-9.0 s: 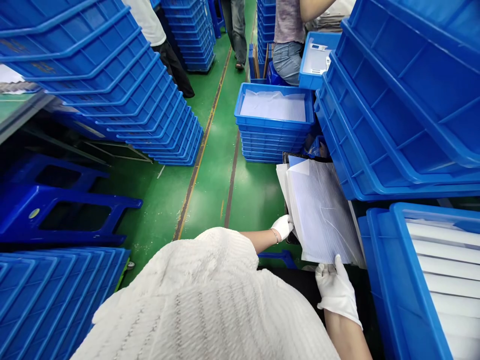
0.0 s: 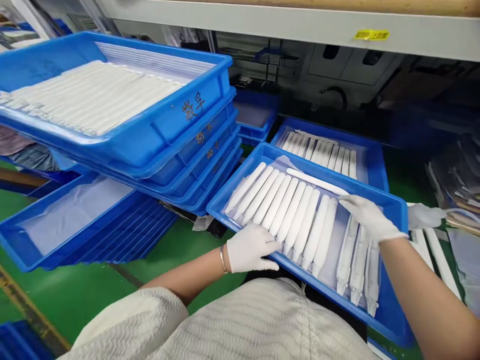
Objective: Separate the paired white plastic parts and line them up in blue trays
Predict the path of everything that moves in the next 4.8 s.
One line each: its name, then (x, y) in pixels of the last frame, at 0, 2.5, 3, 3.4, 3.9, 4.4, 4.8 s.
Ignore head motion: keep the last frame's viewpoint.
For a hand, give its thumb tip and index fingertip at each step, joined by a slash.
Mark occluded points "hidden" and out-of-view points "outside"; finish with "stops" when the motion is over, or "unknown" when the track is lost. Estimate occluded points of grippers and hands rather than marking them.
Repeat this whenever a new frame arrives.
pair of long white plastic parts: (320, 233) (382, 231) (368, 216) (376, 221) (397, 209) (377, 205) (380, 210)
left hand: (279, 272)/(273, 250) (346, 306)/(353, 299) (341, 285)/(356, 285) (346, 287)/(357, 285) (370, 253)/(361, 242) (359, 239)/(346, 230) (371, 245)/(360, 241)

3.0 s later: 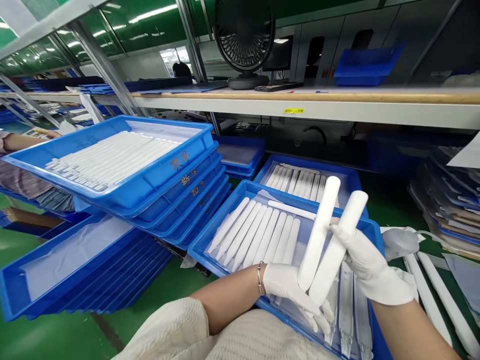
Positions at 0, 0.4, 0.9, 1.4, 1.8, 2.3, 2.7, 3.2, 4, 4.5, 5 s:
pair of long white plastic parts: (329, 242) (334, 246) (349, 233) (336, 231) (338, 235) (338, 231) (340, 238) (327, 227) (329, 228) (328, 232) (343, 247)
left hand: (308, 322)/(331, 324) (313, 324)/(333, 324) (331, 282)/(329, 271) (324, 267)/(319, 259) (330, 272)/(331, 270) (331, 286)/(322, 272) (333, 290)/(330, 275) (331, 284)/(320, 272) (332, 282)/(318, 259) (327, 285)/(317, 275) (327, 292)/(314, 278)
right hand: (331, 225)/(319, 223) (327, 235)/(325, 226) (342, 220)/(339, 221) (342, 220)/(334, 222) (335, 221)/(332, 230) (334, 222)/(328, 224) (341, 228)/(330, 228) (317, 231)/(318, 230) (313, 230)/(319, 240) (312, 224)/(321, 227) unknown

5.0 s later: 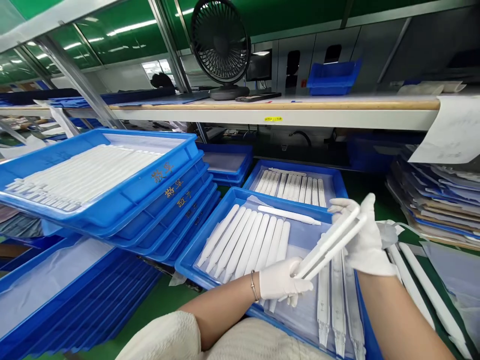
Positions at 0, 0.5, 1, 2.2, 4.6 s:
pair of long white plastic parts: (330, 245) (319, 240) (316, 250) (309, 277) (303, 293)
pair of long white plastic parts: (278, 245) (278, 245) (278, 245) (275, 264) (317, 235)
left hand: (317, 292)/(305, 280) (306, 267)/(298, 259) (311, 271)/(304, 269) (284, 238)/(284, 226) (316, 294)/(330, 262)

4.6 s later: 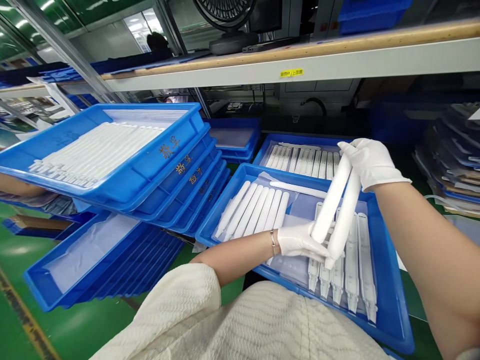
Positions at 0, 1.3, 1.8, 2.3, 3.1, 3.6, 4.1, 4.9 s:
pair of long white plastic parts: (337, 208) (342, 203) (334, 200) (341, 198) (334, 198) (330, 221) (329, 196) (319, 190)
left hand: (334, 263)/(347, 234) (314, 264)/(334, 243) (318, 254)/(331, 258) (324, 237)/(319, 222) (330, 233)/(331, 223) (315, 251)/(335, 259) (320, 235)/(308, 225) (320, 233)/(314, 238)
right hand: (340, 145)/(345, 155) (405, 117)/(392, 117) (329, 185)/(329, 186) (334, 186)/(333, 191) (328, 188)/(325, 188) (335, 209)/(318, 206) (315, 191)/(324, 198) (298, 209)/(303, 203)

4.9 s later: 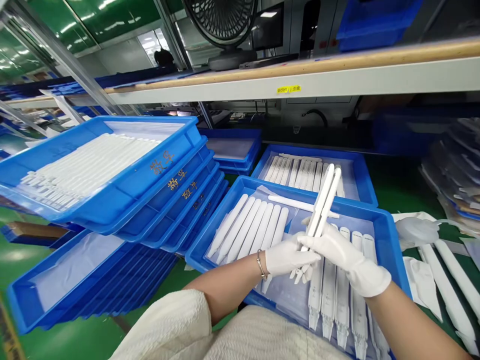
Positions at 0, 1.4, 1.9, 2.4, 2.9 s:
pair of long white plastic parts: (321, 210) (330, 219) (326, 238) (303, 261) (305, 260)
pair of long white plastic parts: (275, 228) (275, 228) (275, 228) (271, 247) (270, 246)
left hand: (322, 261)/(315, 266) (314, 255)/(299, 244) (319, 271)/(305, 256) (275, 244)/(276, 236) (272, 239)/(273, 234)
right hand: (298, 232)/(303, 224) (359, 186)/(357, 191) (337, 189)/(342, 201) (302, 210)/(310, 218) (302, 204)/(302, 204)

